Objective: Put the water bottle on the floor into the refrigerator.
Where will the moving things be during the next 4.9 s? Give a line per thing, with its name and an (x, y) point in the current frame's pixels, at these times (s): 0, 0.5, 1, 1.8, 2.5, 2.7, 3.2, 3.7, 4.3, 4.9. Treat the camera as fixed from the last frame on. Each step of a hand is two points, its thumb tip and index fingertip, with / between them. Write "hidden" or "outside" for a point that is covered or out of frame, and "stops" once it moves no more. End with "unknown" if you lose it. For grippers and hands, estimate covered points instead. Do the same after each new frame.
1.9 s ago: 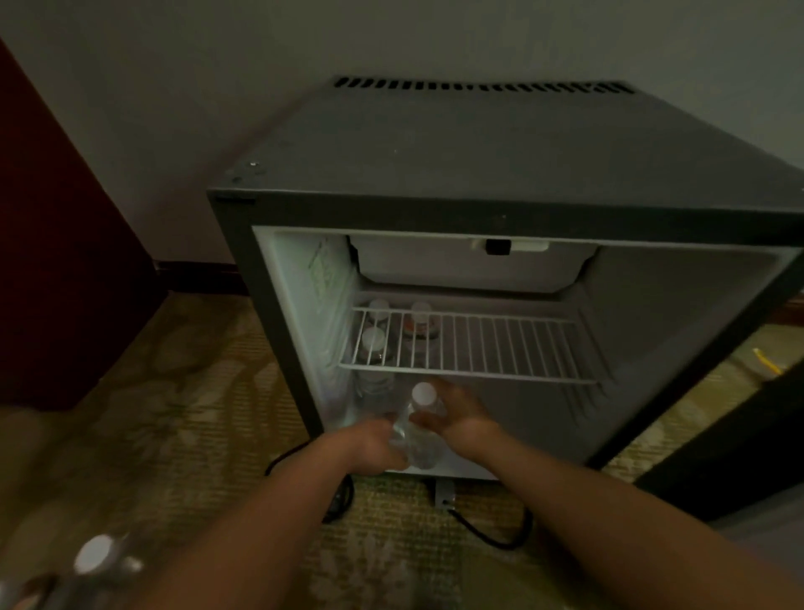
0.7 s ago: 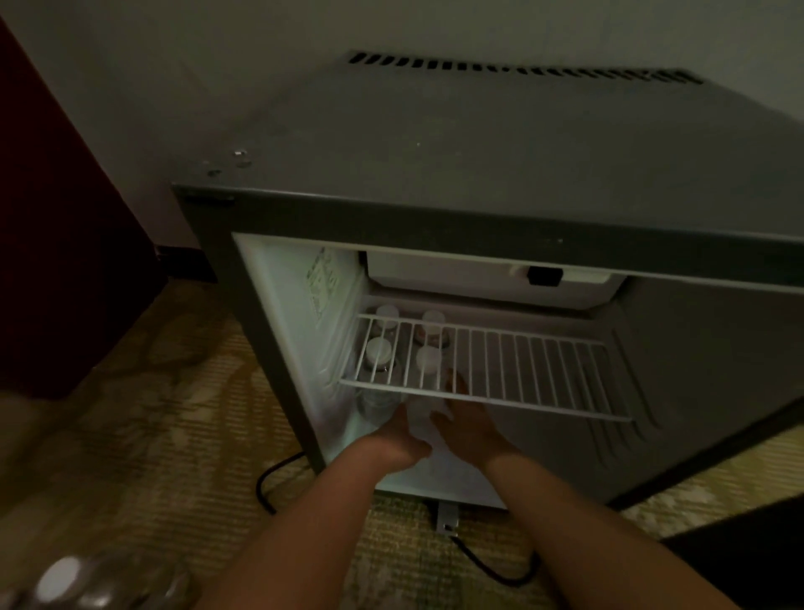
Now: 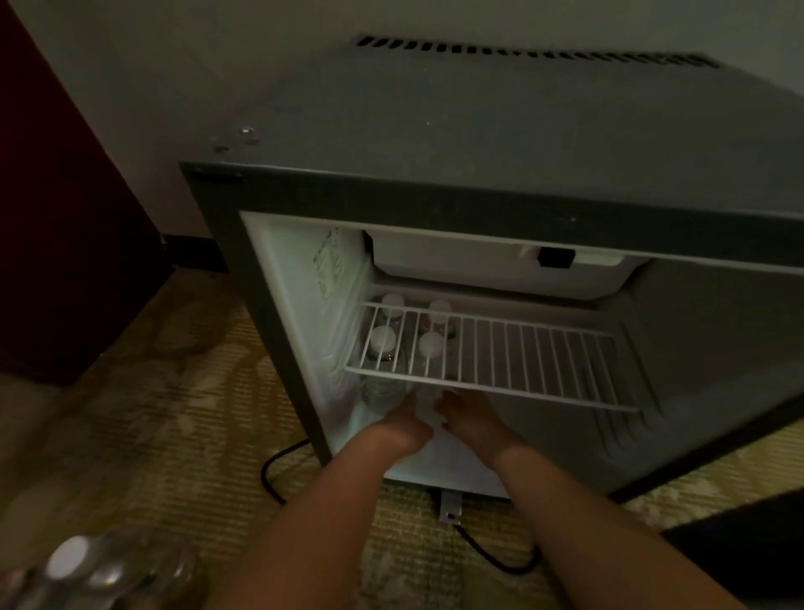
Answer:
left hand: (430, 426)/(414, 384) (399, 456)/(378, 449) (171, 505)/(185, 481) unknown
right hand: (433, 404)/(436, 392) (427, 432)/(427, 441) (246, 486)/(258, 462) unknown

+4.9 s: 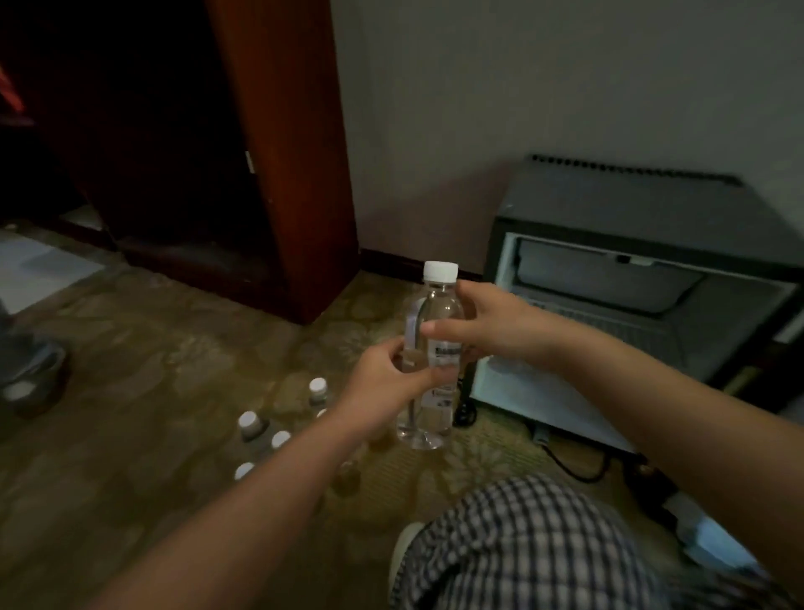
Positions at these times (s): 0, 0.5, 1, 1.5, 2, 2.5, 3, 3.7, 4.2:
clear water bottle with white cap: (431, 357) (580, 320) (617, 353) (583, 379) (578, 358) (576, 346) (574, 334) (580, 318) hidden
left hand: (457, 366)/(440, 352) (603, 330)/(588, 321) (614, 373)/(607, 368) (571, 392)/(569, 388) (563, 388)/(554, 367) unknown
right hand: (418, 326)/(418, 312) (571, 296)/(576, 281) (599, 345)/(619, 321) (566, 380)/(584, 360) (565, 365)/(582, 349) unknown

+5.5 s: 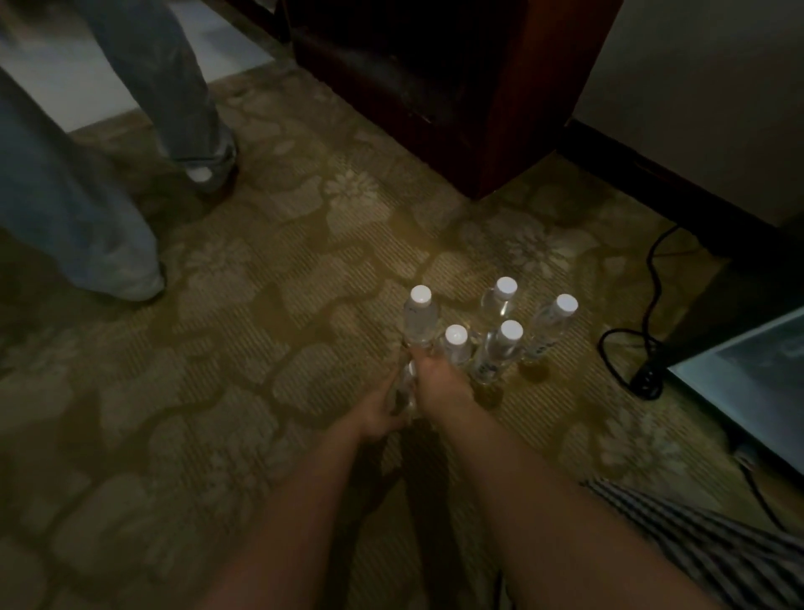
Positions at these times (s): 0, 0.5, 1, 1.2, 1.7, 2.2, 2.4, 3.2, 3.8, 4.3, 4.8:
clear water bottle with white cap: (406, 385) (417, 423) (458, 411) (518, 399) outside outside outside outside outside outside outside
left hand: (418, 424)/(401, 363) (427, 458)/(417, 406) (473, 435)/(462, 411) (532, 414)/(523, 394) outside outside outside outside outside outside outside
right hand: (415, 392)/(409, 341) (411, 374)/(415, 366) (432, 310)/(470, 341) (503, 306)/(506, 304) outside outside outside outside outside outside outside

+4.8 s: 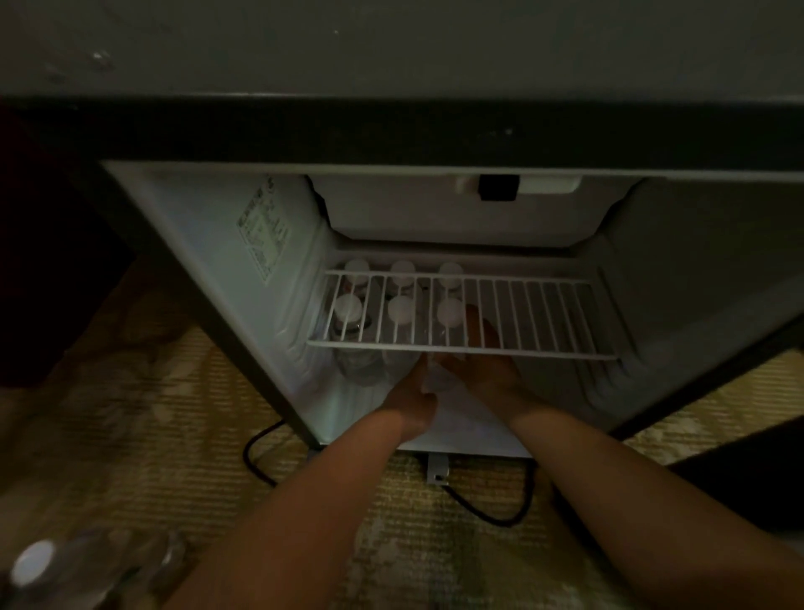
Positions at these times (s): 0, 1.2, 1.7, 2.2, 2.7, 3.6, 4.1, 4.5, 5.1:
left hand: (432, 390)/(423, 347) outside unknown
right hand: (432, 353)/(456, 309) outside unknown

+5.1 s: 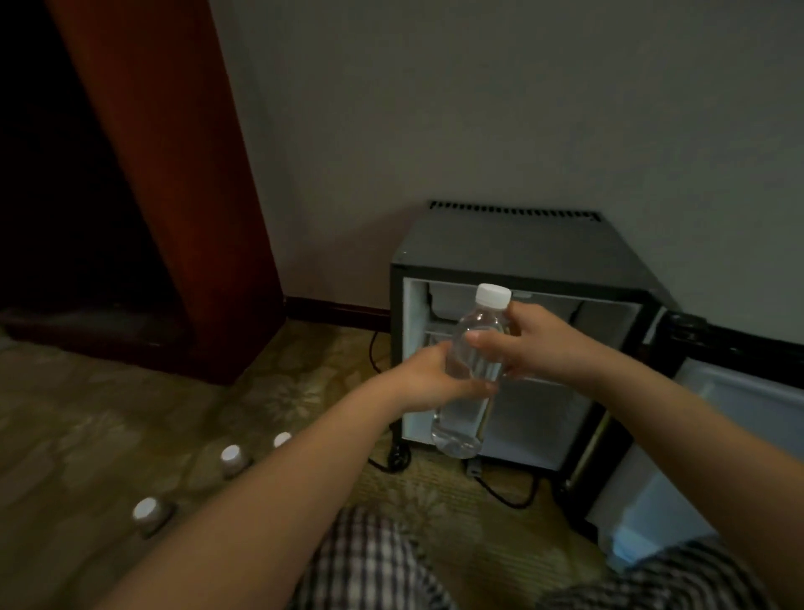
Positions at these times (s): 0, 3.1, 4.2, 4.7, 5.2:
clear water bottle with white cap: (472, 372) (514, 360) stops
left hand: (502, 382)/(492, 349) (493, 416)/(493, 425) (208, 424)/(200, 428) (176, 547)/(180, 549) (259, 528)/(246, 495)
right hand: (463, 335)/(464, 332) (510, 406)/(505, 415) (230, 402)/(227, 396) (221, 495)/(224, 483) (243, 503)/(238, 491)

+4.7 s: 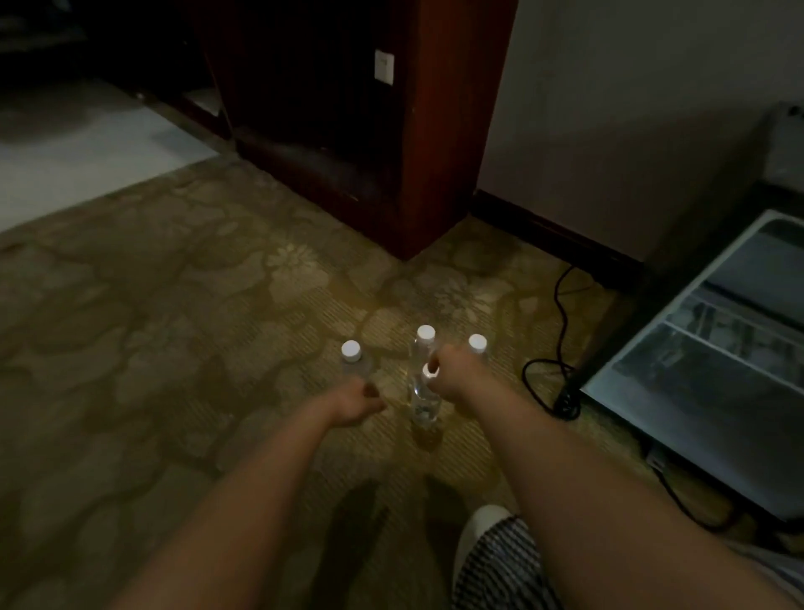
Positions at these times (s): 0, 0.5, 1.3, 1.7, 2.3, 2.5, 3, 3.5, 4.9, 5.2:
clear water bottle with white cap: (426, 396) (426, 393) (449, 380) (541, 361) outside outside outside (784, 436) (776, 401) (777, 400)
left hand: (384, 402)/(381, 403) (439, 415)/(428, 378) (481, 393)/(443, 351) (566, 358)/(545, 346) outside outside outside (775, 444)/(759, 443) (757, 404)/(750, 409) (742, 419)/(755, 434)
right hand: (434, 376)/(431, 364) (430, 386)/(422, 371) (434, 331)/(465, 338) (514, 288)/(551, 299) outside outside outside (795, 406)/(800, 404) (774, 399)/(795, 390) (773, 419)/(772, 423)

